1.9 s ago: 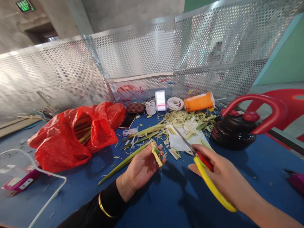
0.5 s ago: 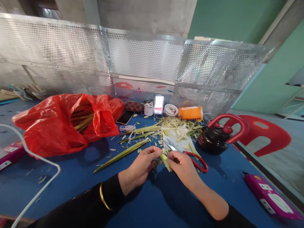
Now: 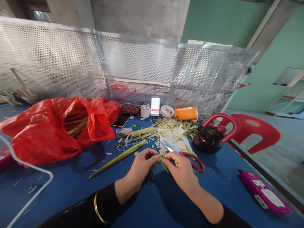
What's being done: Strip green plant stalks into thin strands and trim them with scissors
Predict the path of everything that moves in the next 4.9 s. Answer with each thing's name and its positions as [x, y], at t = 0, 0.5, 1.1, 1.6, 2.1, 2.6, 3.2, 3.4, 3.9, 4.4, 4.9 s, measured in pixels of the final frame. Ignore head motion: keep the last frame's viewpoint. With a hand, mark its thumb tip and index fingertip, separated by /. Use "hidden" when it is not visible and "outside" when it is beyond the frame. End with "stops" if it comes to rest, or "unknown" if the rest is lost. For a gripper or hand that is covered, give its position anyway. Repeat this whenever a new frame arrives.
left hand: [163, 155]/[159, 156] [166, 159]/[162, 163] [167, 162]/[163, 165] [163, 156]/[161, 161] [163, 159]/[163, 162] [161, 163]/[160, 164] [160, 162]/[158, 162] [160, 161]/[158, 161] [164, 163]/[158, 158] [165, 172]/[161, 157] [164, 173]/[163, 157]
right hand: [162, 158]/[164, 163] [165, 158]/[165, 163] [167, 160]/[166, 165] [169, 158]/[166, 161] [168, 159]/[167, 163] [166, 162]/[166, 167] [168, 166]/[162, 168] [167, 164]/[163, 166] [169, 164]/[163, 163] [165, 163]/[164, 167] [166, 162]/[167, 165]

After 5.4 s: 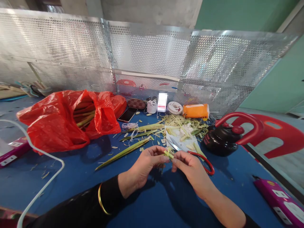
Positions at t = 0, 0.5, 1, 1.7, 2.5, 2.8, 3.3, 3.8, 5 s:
scissors with red and yellow handles: [186, 153] [186, 153] [186, 153] [186, 153] [185, 155] [188, 154] [184, 161] [186, 166] [191, 156]
small folded green leaf piece: [169, 155] [168, 157] [168, 159] [167, 157] [158, 144] [156, 141] [152, 136] [156, 141] [157, 142]
left hand: [172, 159]/[168, 154] [174, 160]/[168, 155] [175, 163]/[167, 159] [171, 159]/[169, 158] [161, 146]/[156, 145] [158, 144]/[153, 141] [154, 138]/[150, 137] [160, 144]/[156, 141] [160, 144]/[155, 139]
right hand: [171, 158]/[173, 165] [173, 158]/[173, 162] [174, 159]/[173, 165] [177, 157]/[175, 162] [197, 167]/[189, 148] [200, 163]/[189, 147] [185, 176]/[178, 156] [183, 174]/[176, 161] [197, 164]/[183, 153]

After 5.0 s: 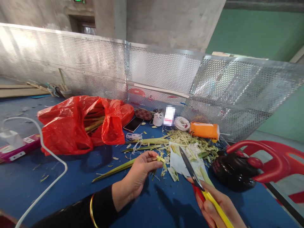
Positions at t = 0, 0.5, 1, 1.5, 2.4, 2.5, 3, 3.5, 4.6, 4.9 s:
scissors with red and yellow handles: [199, 186] [198, 188] [197, 191] [198, 196] [195, 191] [197, 184] [192, 184] [195, 182] stops
small folded green leaf piece: [161, 161] [163, 165] [166, 166] [169, 171] [170, 174] [169, 173] [169, 171] [170, 167] stops
left hand: [164, 164]/[159, 157] [165, 167]/[156, 157] [165, 168]/[163, 163] [168, 171]/[169, 167] [171, 176]/[171, 169] [170, 174]/[170, 167] [169, 172]/[164, 166] [165, 160]/[167, 166] [170, 175]/[167, 177] [169, 173]/[166, 186]

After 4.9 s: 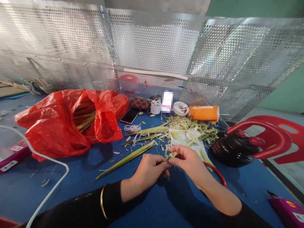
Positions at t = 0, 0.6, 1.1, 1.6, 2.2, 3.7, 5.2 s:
left hand: [171, 162]/[169, 174] [168, 166]/[169, 178] [170, 164]/[170, 172] [172, 161]/[169, 168] [171, 162]/[165, 168] [170, 159]/[167, 168] [169, 156]/[165, 165]
right hand: [170, 160]/[169, 152] [167, 160]/[169, 152] [169, 155]/[169, 152] [167, 156]/[167, 155] [166, 157]/[166, 156] [167, 155]/[166, 157] [169, 150]/[169, 155]

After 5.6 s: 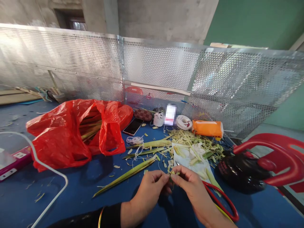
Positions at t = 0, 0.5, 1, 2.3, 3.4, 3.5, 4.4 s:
broad pale green leaf strip: [158, 144] [158, 144] [158, 144] [158, 144] [158, 144] [158, 144] [158, 137]
left hand: [173, 173]/[170, 186] [173, 176]/[171, 187] [170, 173]/[165, 182] [174, 178]/[171, 189] [137, 150]/[141, 149] [136, 149]/[140, 148] [148, 141]/[149, 141]
right hand: [171, 175]/[173, 177] [170, 173]/[171, 174] [172, 172]/[172, 174] [181, 162]/[178, 163] [173, 190]/[172, 194] [172, 190]/[172, 194] [173, 189]/[171, 191]

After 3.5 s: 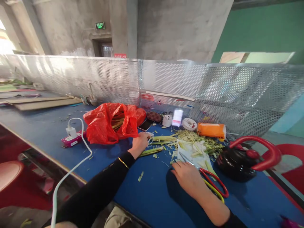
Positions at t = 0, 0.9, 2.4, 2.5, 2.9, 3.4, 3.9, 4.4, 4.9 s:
broad pale green leaf strip: [164, 139] [166, 131] [197, 146] stops
bundle of white string: [150, 136] hidden [147, 140] [147, 140] [146, 139] [141, 138] [153, 130] [146, 139] [146, 134]
left hand: [148, 138]/[151, 139] [157, 133]/[158, 133] [148, 125]/[146, 123] unknown
right hand: [174, 168]/[174, 171] [175, 168]/[174, 170] [212, 150]/[211, 154] [213, 150]/[212, 154] [213, 150]/[212, 153] [209, 150]/[208, 153] [213, 151]/[211, 154] [213, 151]/[212, 154] [210, 152]/[209, 154]

